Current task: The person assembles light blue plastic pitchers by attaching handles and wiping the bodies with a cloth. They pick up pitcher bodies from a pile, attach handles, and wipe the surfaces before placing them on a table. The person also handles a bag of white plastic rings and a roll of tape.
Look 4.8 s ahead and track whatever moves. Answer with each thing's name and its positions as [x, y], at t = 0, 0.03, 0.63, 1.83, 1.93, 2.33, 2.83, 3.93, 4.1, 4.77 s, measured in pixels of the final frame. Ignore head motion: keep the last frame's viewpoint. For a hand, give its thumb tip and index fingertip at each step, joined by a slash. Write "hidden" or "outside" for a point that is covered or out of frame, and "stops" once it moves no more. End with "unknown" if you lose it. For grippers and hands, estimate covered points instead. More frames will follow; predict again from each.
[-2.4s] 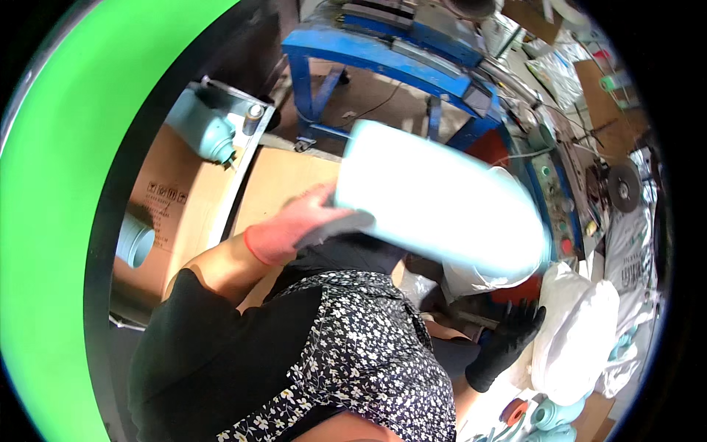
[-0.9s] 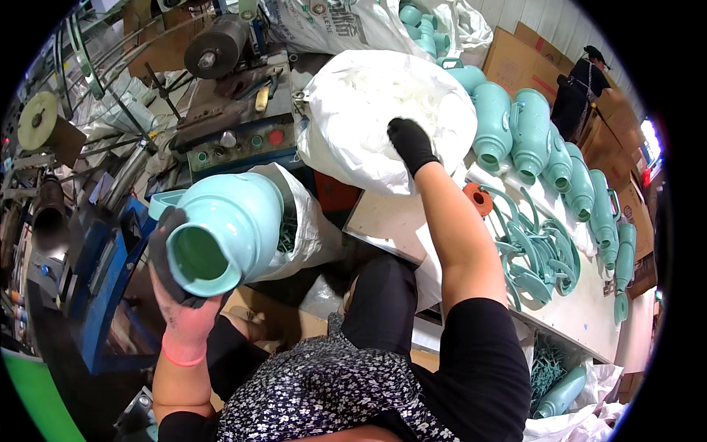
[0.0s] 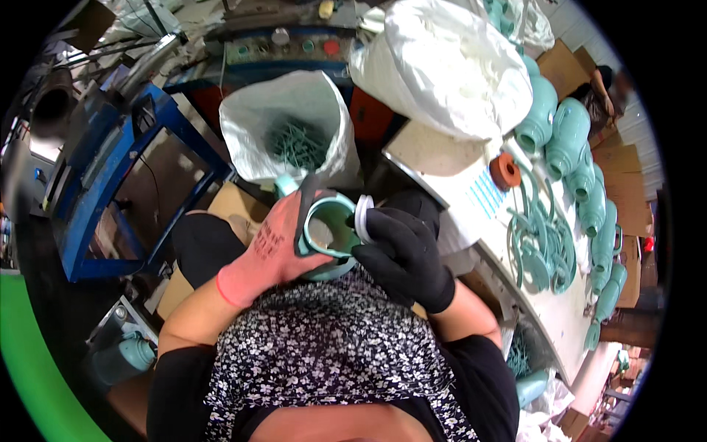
light blue plastic pitcher: [326, 235] [328, 237] [346, 225] [326, 241] [328, 244] [308, 225] [255, 171] [336, 189] [336, 195] [286, 146]
strip of blue and white labels: [482, 199] [482, 199] [482, 199] [471, 209] [471, 206] [483, 200] stops
small barcode sticker: hidden hidden hidden hidden hidden hidden hidden [376, 152] [367, 156] [212, 90]
left hand: [333, 257]/[329, 193] [337, 259]/[336, 195] [372, 299]/[407, 251] [273, 214]/[277, 203] [272, 205]/[276, 194] [235, 169]/[236, 151] [180, 81]/[190, 55] [343, 95]/[356, 72] [346, 96]/[356, 74] [166, 107]/[159, 93]
right hand: [362, 248]/[362, 222] [363, 259]/[357, 232] [386, 297]/[383, 294] [483, 186]/[488, 171] [488, 179]/[493, 166] [449, 222]/[461, 211] [451, 214]/[456, 211] [389, 152]/[384, 147] [377, 156]/[377, 147] [422, 215]/[410, 187]

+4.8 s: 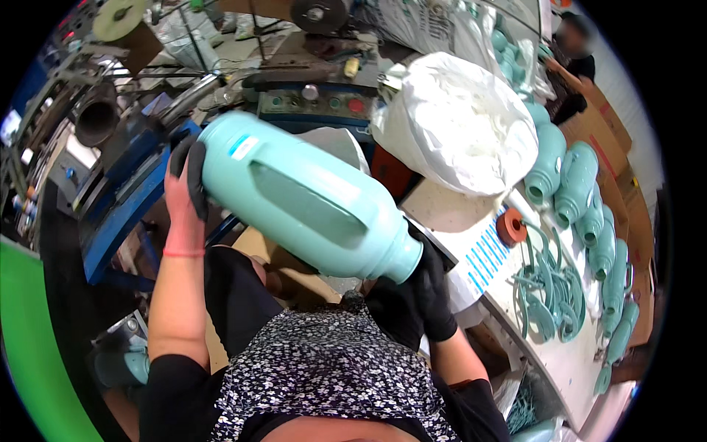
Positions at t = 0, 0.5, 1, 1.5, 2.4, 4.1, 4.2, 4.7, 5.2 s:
light blue plastic pitcher: [304, 201] [464, 275] [398, 263] [356, 246] [328, 283] [377, 222] [431, 161] [560, 119] hidden
curved light blue handle: [543, 232] [543, 232] [543, 230] [546, 156] [332, 145] [334, 156] hidden hidden hidden
left hand: [202, 153]/[196, 139] [269, 250]/[264, 200] [331, 289]/[345, 275] [285, 262]/[272, 232] [295, 316]/[293, 251] [206, 217]/[221, 196] [202, 207]/[205, 167] [265, 210]/[275, 201] [201, 280]/[202, 269]
right hand: [422, 267]/[414, 241] [391, 297]/[399, 258] [538, 222]/[543, 222] [524, 211]/[532, 204] [374, 206]/[361, 204] [439, 253]/[449, 236] [517, 242]/[506, 224] [555, 139]/[563, 149] [423, 195]/[415, 180]

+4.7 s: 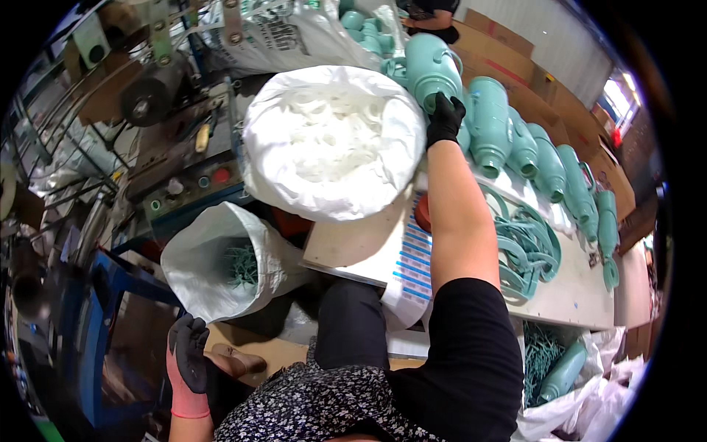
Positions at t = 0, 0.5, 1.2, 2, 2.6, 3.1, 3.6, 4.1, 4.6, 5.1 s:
light blue plastic pitcher: [433, 70] hidden hidden [388, 72] stops
light blue plastic pitcher: outside outside outside outside [160, 427] [146, 434] [191, 421] [166, 311] [187, 292] [181, 374]
light blue plastic sprue: hidden hidden hidden hidden [93, 389] [204, 374] [272, 369] hidden hidden hidden
left hand: [179, 330]/[184, 316] [171, 402]/[168, 391] outside outside [107, 393]/[92, 384] [235, 386]/[174, 346] [285, 386]/[238, 346] [171, 276]/[130, 262] [150, 299]/[124, 292] [137, 410]/[91, 368]
right hand: [436, 93]/[450, 98] [303, 252]/[289, 238] [271, 321]/[264, 311] [249, 354]/[233, 343] [293, 312]/[278, 301] [277, 373]/[261, 348] [285, 393]/[272, 384] [252, 293]/[224, 277] [345, 128]/[344, 122] [333, 147]/[332, 140]

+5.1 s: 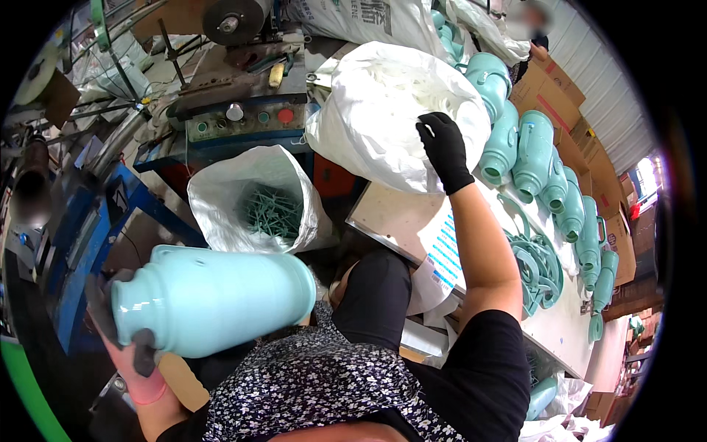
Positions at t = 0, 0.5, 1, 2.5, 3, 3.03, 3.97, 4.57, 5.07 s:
light blue plastic pitcher: [215, 302] [284, 324] [304, 324] [326, 316] [328, 311] [328, 311] [313, 313] [296, 273] [320, 271]
white plastic ring: hidden [313, 309] [325, 340] hidden hidden hidden hidden hidden hidden
small barcode sticker: hidden hidden hidden hidden hidden hidden hidden [443, 288] [361, 265]
left hand: [145, 336]/[94, 273] [298, 347]/[272, 290] [317, 354]/[301, 292] [361, 362]/[385, 297] [357, 370]/[387, 332] [358, 370]/[388, 332] [242, 279]/[251, 272] [203, 232]/[200, 198] [280, 223]/[278, 213]
right hand: [420, 127]/[420, 120] [312, 299]/[296, 285] [326, 364]/[340, 358] [358, 355]/[354, 344] [363, 364]/[358, 359] [363, 363]/[358, 359] [434, 278]/[444, 266] [438, 283]/[442, 281] [364, 272]/[361, 214]

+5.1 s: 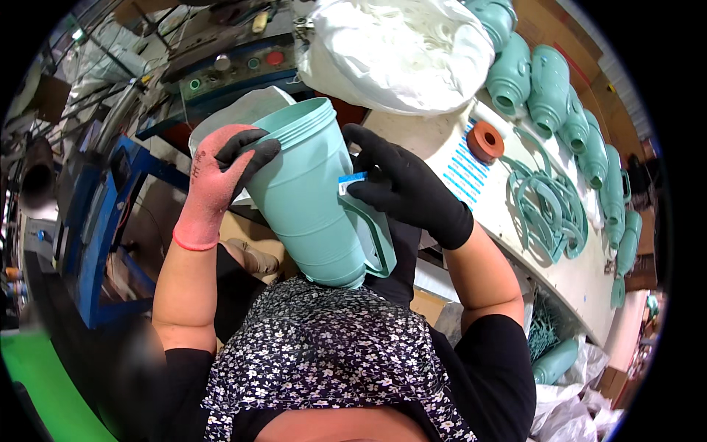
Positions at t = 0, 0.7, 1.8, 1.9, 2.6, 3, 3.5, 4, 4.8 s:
light blue plastic pitcher: [312, 194] [314, 184] [266, 212] [268, 212] [297, 234] [251, 285] [303, 253] [285, 264] [312, 234]
curved light blue handle: hidden hidden [540, 157] [543, 150] [454, 61] [195, 142] [235, 118] [249, 114] [506, 44]
small barcode sticker: [351, 183] [267, 201] [319, 244] [321, 243] hidden hidden hidden hidden hidden
left hand: [264, 150]/[262, 141] [161, 225]/[154, 201] [203, 194]/[179, 146] [209, 197]/[185, 151] [274, 291]/[229, 230] [270, 328]/[193, 297] [237, 213]/[248, 197] [237, 184]/[230, 164] [218, 206]/[239, 193]
right hand: [356, 191]/[345, 130] [414, 194]/[417, 170] [536, 127]/[533, 127] [539, 125]/[536, 125] [443, 131]/[443, 100] [263, 191]/[257, 188] [342, 173]/[317, 170] [304, 310]/[284, 246] [331, 292]/[356, 212]

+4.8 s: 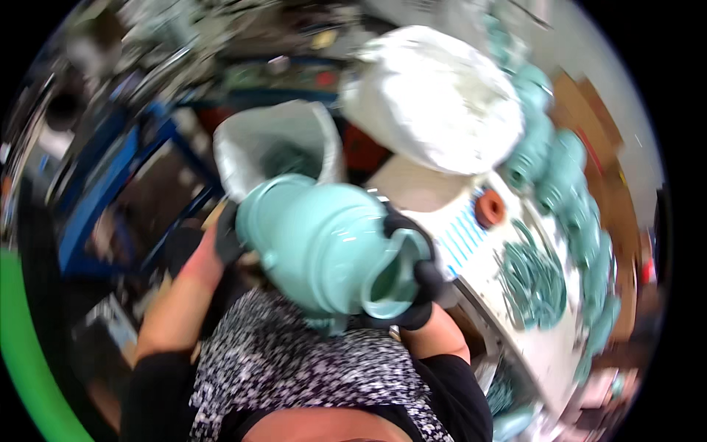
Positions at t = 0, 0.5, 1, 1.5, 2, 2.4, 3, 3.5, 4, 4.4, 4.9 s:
light blue plastic pitcher: [329, 249] [514, 88] [488, 123] [523, 193] [434, 238] [431, 230] [296, 222] [297, 223] [295, 220] [302, 222] [321, 217]
curved light blue handle: [534, 130] [588, 147] [605, 180] [579, 132] [412, 224] [394, 239] [261, 240] [260, 238] [258, 240] [269, 249] [293, 250]
small barcode sticker: hidden [469, 75] hidden hidden hidden hidden hidden [330, 273] [332, 273] hidden hidden
small white cloth: hidden hidden hidden hidden hidden hidden hidden hidden [427, 202] [387, 212] [364, 194]
left hand: [239, 199]/[261, 193] [239, 141]/[249, 110] [347, 157]/[365, 110] [561, 79]/[594, 75] [426, 177]/[431, 157] [386, 265]/[396, 181] [246, 215]/[257, 199] [257, 179]/[287, 176] [265, 190]/[278, 174] [272, 194]/[287, 175] [293, 168]/[335, 172]
right hand: [346, 300]/[396, 235] [573, 186]/[575, 173] [596, 149]/[594, 131] [635, 147]/[619, 113] [520, 147]/[505, 128] [537, 167]/[524, 138] [333, 249]/[345, 219] [428, 187]/[438, 179] [434, 226]/[434, 215] [386, 235]/[387, 216] [381, 204]/[383, 189]

